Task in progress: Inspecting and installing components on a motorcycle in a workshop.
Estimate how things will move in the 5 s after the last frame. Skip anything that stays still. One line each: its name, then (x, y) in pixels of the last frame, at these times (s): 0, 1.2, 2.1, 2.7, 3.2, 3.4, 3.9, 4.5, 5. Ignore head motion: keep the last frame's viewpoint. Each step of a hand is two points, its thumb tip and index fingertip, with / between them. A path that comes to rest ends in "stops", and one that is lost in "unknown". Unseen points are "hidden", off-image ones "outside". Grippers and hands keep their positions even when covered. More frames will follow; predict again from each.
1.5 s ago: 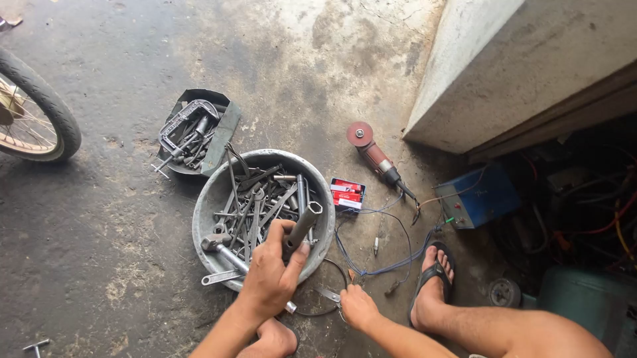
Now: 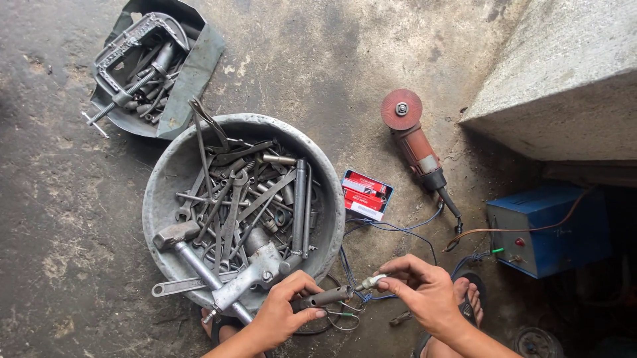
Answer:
tubular spark plug socket wrench: (322, 298) (324, 305) (322, 312) (323, 311) (323, 304) (319, 304) (320, 305) (322, 306) (315, 315)
white spark plug: (371, 282) (364, 303) (367, 311) (367, 305) (361, 295) (356, 293) (359, 295) (356, 296) (350, 305)
left hand: (323, 316)/(320, 294) (322, 320)/(326, 299) (323, 324)/(322, 310) (325, 323)/(328, 310) (322, 316)/(329, 303) (320, 313)/(324, 300) (319, 314)/(322, 302) (315, 315)/(321, 302) (306, 316)/(317, 310)
right hand: (385, 281)/(383, 270) (370, 316)/(372, 304) (367, 329)/(369, 314) (363, 318)/(367, 304) (367, 306)/(366, 273) (368, 305)/(369, 276) (368, 296)/(367, 281) (363, 297)/(363, 287) (350, 310)/(356, 301)

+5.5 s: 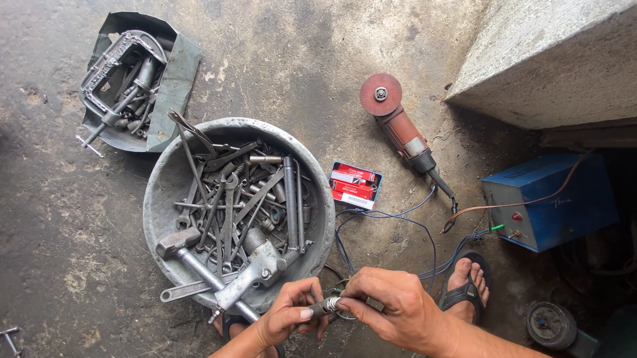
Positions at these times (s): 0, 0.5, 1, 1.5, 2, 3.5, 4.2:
white spark plug: (332, 303) (336, 302) (350, 301) (370, 317) (362, 315) (349, 300) (345, 298)
left hand: (307, 311)/(317, 307) (309, 310)/(318, 302) (309, 313)/(317, 303) (313, 317)/(314, 292) (314, 317)/(316, 293) (316, 316)/(323, 308) (315, 315)/(328, 314)
right hand: (343, 306)/(351, 299) (348, 306)/(356, 301) (368, 297)/(377, 294) (391, 318)/(398, 312) (377, 316)/(384, 312) (361, 300)/(368, 293) (356, 290)/(367, 290)

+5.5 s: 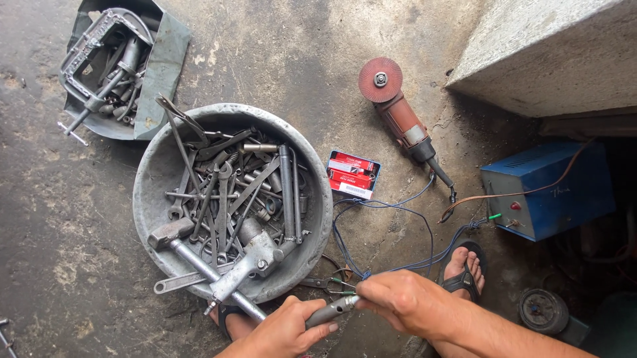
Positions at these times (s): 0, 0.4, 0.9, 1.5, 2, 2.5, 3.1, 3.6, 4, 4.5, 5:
tubular spark plug socket wrench: (327, 313) (326, 312) (322, 297) (305, 271) (304, 266) (298, 270) stops
white spark plug: (353, 300) (352, 303) (351, 296) (371, 222) hidden hidden hidden hidden hidden hidden hidden
red and white spark plug packaging: (350, 184) (350, 184) (350, 184) (350, 184) (342, 184) (349, 170) (384, 167) (385, 178) stops
left hand: (335, 329)/(322, 326) (332, 328)/(321, 319) (323, 307)/(321, 289) (314, 277)/(308, 268) (312, 276)/(306, 268) (306, 279)/(301, 272) stops
right hand: (362, 311)/(372, 300) (362, 312)/(369, 302) (357, 310)/(358, 292) (377, 225)/(379, 214) (346, 199)/(353, 169) (356, 190)/(369, 164) (388, 185)/(403, 166) (334, 176)/(336, 172) (346, 172)/(343, 164) (365, 173)/(366, 161) (374, 162)/(364, 144)

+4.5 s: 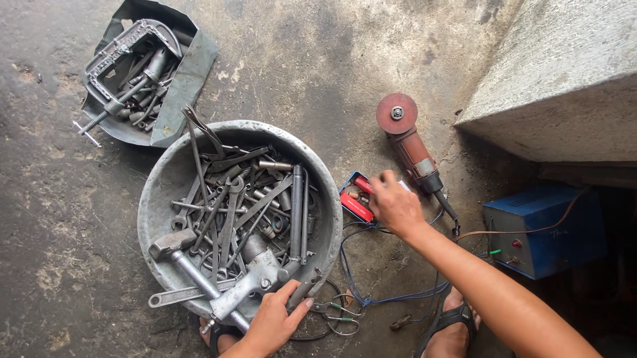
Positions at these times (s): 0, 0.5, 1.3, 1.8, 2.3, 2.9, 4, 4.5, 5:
tubular spark plug socket wrench: (303, 290) (300, 291) (303, 293) (305, 295) (302, 293) (284, 269) (290, 270) (289, 265) (288, 262)
white spark plug: hidden hidden hidden hidden hidden (375, 243) (367, 286) (362, 291) (360, 293)
used spark plug: hidden hidden hidden hidden hidden (349, 245) (332, 286) stops
left hand: (310, 301)/(305, 294) (307, 302)/(302, 294) (310, 305)/(304, 298) (312, 307)/(306, 298) (309, 304)/(303, 297) (312, 286)/(311, 276) (324, 295)/(321, 283) (323, 292)/(317, 269) (323, 290)/(300, 242)
right hand: (373, 197)/(374, 185) (383, 188)/(374, 170) (354, 194)/(353, 187) (350, 196)/(350, 191) (356, 193)/(353, 188) (356, 250)/(352, 243) (345, 291)/(340, 280) (338, 303)/(338, 291) (335, 308)/(339, 296)

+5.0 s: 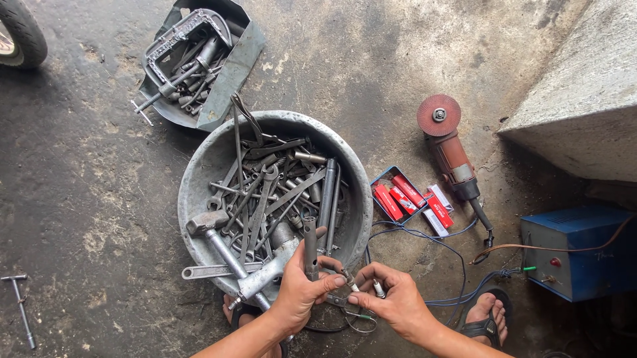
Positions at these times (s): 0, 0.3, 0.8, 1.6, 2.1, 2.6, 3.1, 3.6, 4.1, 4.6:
tubular spark plug socket wrench: (311, 249) (306, 250) (305, 252) (307, 254) (306, 254) (306, 256) (306, 258) (307, 254) (324, 254) (321, 255)
white spark plug: (378, 288) (398, 251) hidden hidden hidden hidden hidden (403, 224) (391, 282) (391, 285)
used spark plug: (351, 282) (382, 247) hidden hidden hidden hidden hidden hidden hidden hidden
used spark plug: hidden hidden hidden hidden hidden hidden hidden (385, 233) (365, 290) (364, 293)
red spark plug box: (387, 202) (387, 202) (387, 202) (378, 187) (395, 170) (392, 175) stops
left hand: (343, 280)/(324, 231) (335, 273)/(316, 235) (328, 269)/(311, 242) (325, 271)/(313, 245) (322, 270)/(314, 246) (324, 273)/(315, 247) (322, 276)/(314, 251) (328, 271)/(323, 251) (355, 288)/(341, 240) (354, 289)/(339, 237)
right hand: (351, 300)/(357, 289) (379, 251)/(383, 248) (381, 182)/(394, 181) (368, 192)/(382, 186) (396, 167)/(408, 168) (394, 208)/(392, 209) (388, 205)/(389, 204) (390, 232)/(385, 229) (372, 298)/(367, 288) (369, 309)/(368, 292)

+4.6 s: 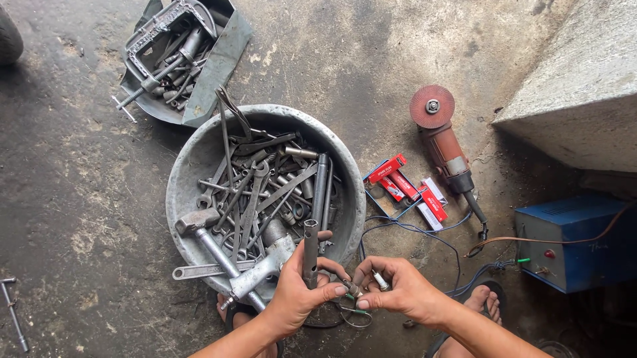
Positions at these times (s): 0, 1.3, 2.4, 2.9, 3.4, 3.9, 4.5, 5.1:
tubular spark plug socket wrench: (310, 254) (301, 249) (328, 282) (329, 285) (320, 276) (322, 272) (270, 254) (145, 272)
used spark plug: (353, 290) (346, 282) (358, 272) (352, 282) (343, 264) (342, 265) (226, 271) (139, 275)
left hand: (343, 288)/(328, 234) (332, 280)/(316, 229) (342, 297)/(328, 272) (343, 293)/(331, 270) (336, 283)/(324, 263) (331, 280)/(321, 259) (281, 261)/(270, 244) (153, 269)/(143, 266)
right hand: (358, 306)/(358, 289) (363, 286)/(349, 288) (372, 269)/(369, 263) (364, 282)/(360, 271) (396, 208)/(389, 189) (344, 272)/(343, 256) (263, 268)/(248, 251) (328, 235)/(305, 229)

